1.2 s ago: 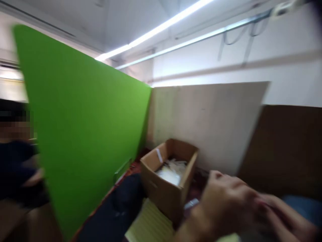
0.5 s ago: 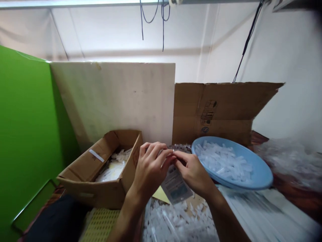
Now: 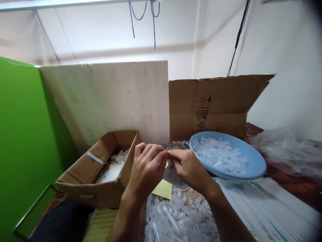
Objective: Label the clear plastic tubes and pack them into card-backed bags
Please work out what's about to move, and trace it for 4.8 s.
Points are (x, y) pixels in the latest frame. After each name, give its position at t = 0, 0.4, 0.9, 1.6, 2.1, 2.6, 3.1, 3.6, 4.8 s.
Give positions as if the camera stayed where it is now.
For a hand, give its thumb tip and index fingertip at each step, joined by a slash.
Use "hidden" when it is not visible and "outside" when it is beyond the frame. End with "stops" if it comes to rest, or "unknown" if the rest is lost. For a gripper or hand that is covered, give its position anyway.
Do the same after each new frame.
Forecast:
clear bag with printed backing card: (174, 175) (177, 177) (180, 174) (174, 160) (166, 161) (165, 149) (159, 129) (165, 126) (165, 139)
white adhesive liner strip: hidden (154, 155) (113, 166) hidden hidden hidden hidden hidden hidden
left hand: (165, 154)/(169, 154) (146, 149)/(146, 150) (110, 157)/(108, 161) (172, 160)/(172, 147) (160, 147)/(161, 143) (159, 146)/(156, 143) (152, 147)/(150, 150) (152, 148)/(150, 157) (161, 152)/(155, 154)
right hand: (171, 158)/(165, 165) (172, 155)/(162, 154) (176, 153)/(168, 152) (181, 140)/(176, 137) (180, 139)/(179, 135) (176, 142)/(175, 144) (176, 146)/(177, 147) (180, 145)/(179, 147) (166, 155)/(169, 144)

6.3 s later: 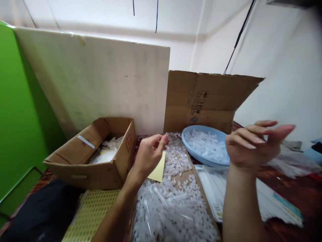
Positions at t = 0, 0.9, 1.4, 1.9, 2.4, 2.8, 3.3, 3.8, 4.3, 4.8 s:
small yellow sticker sheet: (157, 167) (157, 167) (157, 167) (157, 167) (157, 167) (157, 167) (157, 167) (155, 161) (178, 157) (192, 147)
pair of clear plastic tubes: hidden hidden (172, 151) (164, 144) (161, 149) (167, 151) (164, 151) (192, 136) (179, 145) (183, 140)
left hand: (169, 139)/(171, 145) (185, 202)/(182, 194) (175, 156)/(175, 154) (172, 147)/(164, 146) (166, 143)/(151, 130) (166, 142)/(158, 136) (161, 142)/(155, 140) (149, 152)/(150, 151) (163, 145)/(163, 147) (169, 141)/(172, 139)
right hand: (239, 127)/(219, 125) (191, 140)/(194, 145) (175, 148)/(174, 154) (164, 141)/(163, 140) (160, 136)/(161, 142) (166, 139)/(164, 144) (165, 137)/(166, 140) (191, 122)/(187, 124) (171, 151)/(172, 154) (170, 142)/(167, 140)

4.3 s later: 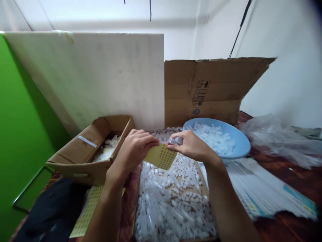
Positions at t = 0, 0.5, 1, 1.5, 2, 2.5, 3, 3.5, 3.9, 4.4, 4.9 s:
small yellow sticker sheet: (160, 156) (159, 149) (156, 147) (156, 149) (153, 150) (147, 156) (149, 158) (152, 158) (152, 157) (152, 158) (153, 155)
pair of clear plastic tubes: (176, 141) (177, 135) (178, 134) (180, 135) (179, 135) (176, 139) stops
left hand: (158, 142)/(158, 143) (162, 137)/(164, 135) (161, 135)/(163, 133) (162, 137)/(164, 134) (161, 137)/(163, 135) (160, 138)/(159, 140) (159, 138)/(158, 142) (159, 138)/(158, 140) (159, 138)/(158, 142) (158, 137)/(157, 141) (159, 138)/(159, 139)
right hand: (167, 147)/(168, 150) (163, 139)/(160, 136) (162, 136)/(161, 135) (165, 137)/(161, 135) (165, 138)/(161, 136) (162, 142)/(158, 141) (161, 144)/(157, 143) (160, 144)/(157, 141) (160, 144)/(156, 142) (160, 144)/(158, 144) (160, 143)/(156, 140)

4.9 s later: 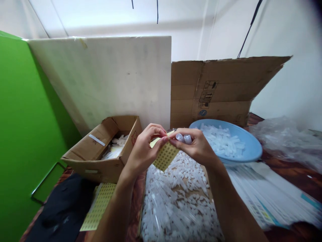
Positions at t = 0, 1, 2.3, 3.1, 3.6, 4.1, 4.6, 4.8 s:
small yellow sticker sheet: (164, 154) (163, 148) (161, 172) stops
pair of clear plastic tubes: (184, 138) (176, 141) (238, 119) (281, 128) (210, 127) (189, 121) (179, 136) (165, 144)
clear bag with printed backing card: hidden hidden hidden (220, 161) (178, 132) (167, 145) (164, 145) (162, 142)
white adhesive liner strip: hidden hidden hidden hidden (180, 110) (188, 124) (185, 120) (181, 118)
left hand: (168, 137)/(167, 138) (172, 138)/(171, 144) (208, 154)/(209, 153) (215, 149)/(216, 150) (167, 143)/(168, 129) (164, 138)/(162, 126) (160, 132)/(162, 129) (157, 132)/(160, 129)
right hand: (169, 143)/(165, 139) (167, 144)/(165, 145) (225, 114)/(227, 109) (309, 100)/(269, 99) (214, 109)/(204, 115) (199, 116)/(198, 118) (189, 123)/(187, 126) (191, 126)/(175, 136)

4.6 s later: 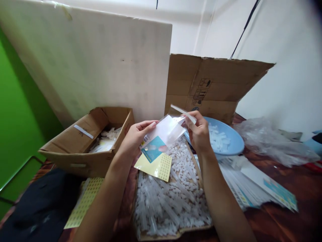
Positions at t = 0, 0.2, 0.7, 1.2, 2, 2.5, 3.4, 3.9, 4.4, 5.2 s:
pair of clear plastic tubes: (176, 129) (163, 137) (152, 141) (148, 151) hidden hidden hidden hidden hidden hidden
clear bag with printed backing card: (161, 138) (159, 135) (154, 135) (150, 141) (169, 119) (174, 163) (174, 164) (176, 156) (178, 152) (159, 135)
single clear plastic tube: hidden hidden (175, 182) (195, 117) hidden hidden hidden hidden hidden hidden
white adhesive liner strip: (184, 113) (180, 111) (178, 108) (187, 119) (187, 98) (158, 136) (157, 136) (142, 123) (87, 152) hidden
left hand: (158, 125)/(159, 122) (155, 124)/(157, 121) (146, 121)/(151, 117) (142, 125)/(148, 122) (171, 134)/(179, 127) (166, 132)/(170, 125) (163, 133)/(165, 131) (130, 120)/(130, 121) (78, 125)/(80, 123) (150, 118)/(153, 120)
right hand: (187, 116)/(185, 119) (190, 119)/(173, 129) (178, 190)/(181, 190) (207, 116)/(219, 106) (184, 113)/(174, 111) (165, 131)/(163, 138) (163, 134)/(160, 141) (169, 126)/(163, 131) (172, 123)/(166, 129) (172, 118)/(171, 118)

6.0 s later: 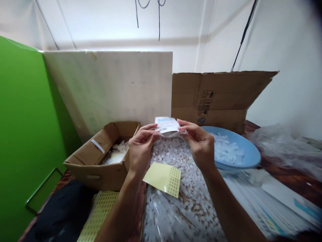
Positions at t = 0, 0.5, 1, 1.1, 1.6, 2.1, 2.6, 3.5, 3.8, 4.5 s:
clear bag with printed backing card: (167, 126) (165, 116) (167, 119) (168, 121) (167, 120) (166, 116) (169, 115) (170, 117) (168, 118) (170, 123)
left hand: (159, 133)/(159, 134) (158, 134)/(156, 138) (156, 132)/(153, 136) (157, 133)/(156, 137) (155, 135)/(153, 137) (160, 136)/(156, 137) (163, 137)/(156, 144) (164, 136)/(152, 136) (160, 134)/(151, 133) (156, 131)/(149, 127)
right hand: (182, 131)/(179, 130) (186, 132)/(186, 131) (179, 139)/(180, 134) (181, 138)/(180, 137) (178, 141)/(183, 143) (183, 138)/(185, 138) (190, 133)/(189, 137) (189, 132)/(190, 138) (186, 134)/(190, 141) (195, 128)/(187, 139)

